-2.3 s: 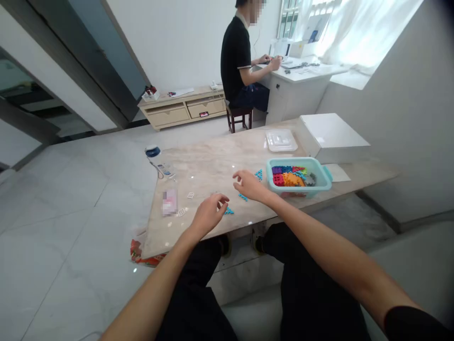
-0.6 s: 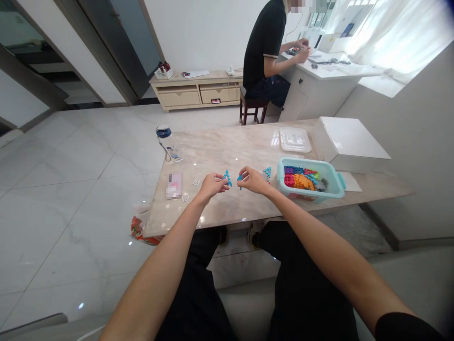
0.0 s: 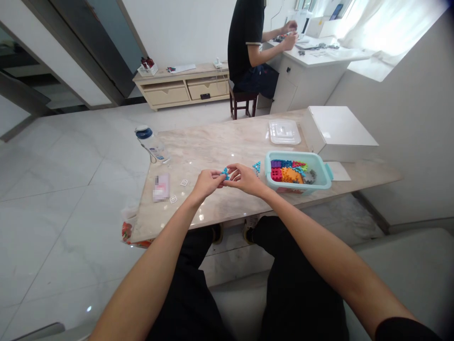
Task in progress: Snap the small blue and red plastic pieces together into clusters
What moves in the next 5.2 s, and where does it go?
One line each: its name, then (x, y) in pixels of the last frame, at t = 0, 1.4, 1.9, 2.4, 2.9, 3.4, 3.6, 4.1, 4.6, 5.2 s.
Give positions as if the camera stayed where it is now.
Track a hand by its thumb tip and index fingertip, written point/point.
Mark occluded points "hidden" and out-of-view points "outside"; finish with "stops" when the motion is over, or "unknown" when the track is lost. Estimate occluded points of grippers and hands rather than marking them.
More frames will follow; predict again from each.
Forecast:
blue triangular plastic piece: (226, 173) (211, 180) (232, 181) (224, 180) (227, 180) (227, 179) (229, 178) (224, 181) stops
blue triangular plastic piece: (257, 168) (222, 172) (234, 179) hidden hidden hidden hidden hidden hidden hidden
left hand: (230, 174)/(227, 177) (212, 177)/(213, 178) (233, 178)/(232, 180) (226, 180)/(227, 179) (227, 183)/(229, 180) (226, 182)/(229, 180) (222, 174)/(225, 177) (226, 178)/(224, 172) (225, 178)/(223, 175) (222, 173)/(219, 174)
right hand: (224, 182)/(227, 169) (216, 172)/(219, 166) (227, 177)/(227, 176) (220, 192)/(219, 183) (223, 188)/(222, 183) (222, 186)/(221, 177) (222, 185)/(222, 177) (218, 190)/(215, 180) (219, 192)/(216, 179) (216, 189)/(218, 180)

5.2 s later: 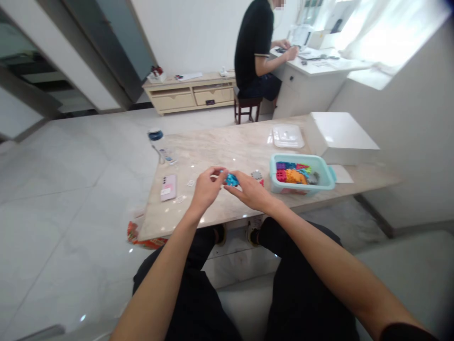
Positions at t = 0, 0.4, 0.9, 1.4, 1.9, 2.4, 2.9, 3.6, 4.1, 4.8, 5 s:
blue triangular plastic piece: (231, 180) (291, 158) hidden hidden hidden hidden hidden hidden hidden hidden hidden
gray square plastic piece: (257, 175) (257, 175) (257, 175) (257, 175) (250, 174) (244, 172) (223, 180) (222, 167) (218, 169) (226, 176) hidden
red triangular plastic piece: (261, 183) (261, 183) (261, 183) (261, 183) (261, 183) (261, 183) hidden hidden (243, 181) (228, 174) (232, 177)
left hand: (230, 170)/(225, 172) (237, 162)/(236, 165) (231, 162)/(231, 163) (229, 163)/(230, 164) (225, 168)/(229, 167) (225, 171)/(227, 170) (226, 173)/(225, 172) (220, 167)/(218, 165) (218, 167)/(215, 166) (235, 171)/(230, 172) (238, 173)/(231, 174)
right hand: (223, 186)/(224, 178) (284, 162)/(288, 158) (282, 167)/(279, 163) (281, 166)/(279, 160) (248, 183)/(250, 173) (241, 178)/(243, 167) (227, 186)/(227, 171) (256, 188)/(255, 184) (247, 187)/(245, 179) (228, 183)/(227, 172) (228, 191)/(226, 172)

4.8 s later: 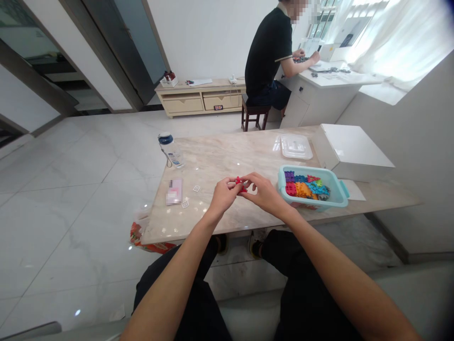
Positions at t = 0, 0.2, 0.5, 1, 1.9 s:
gray square plastic piece: (239, 186) hidden hidden hidden (252, 183)

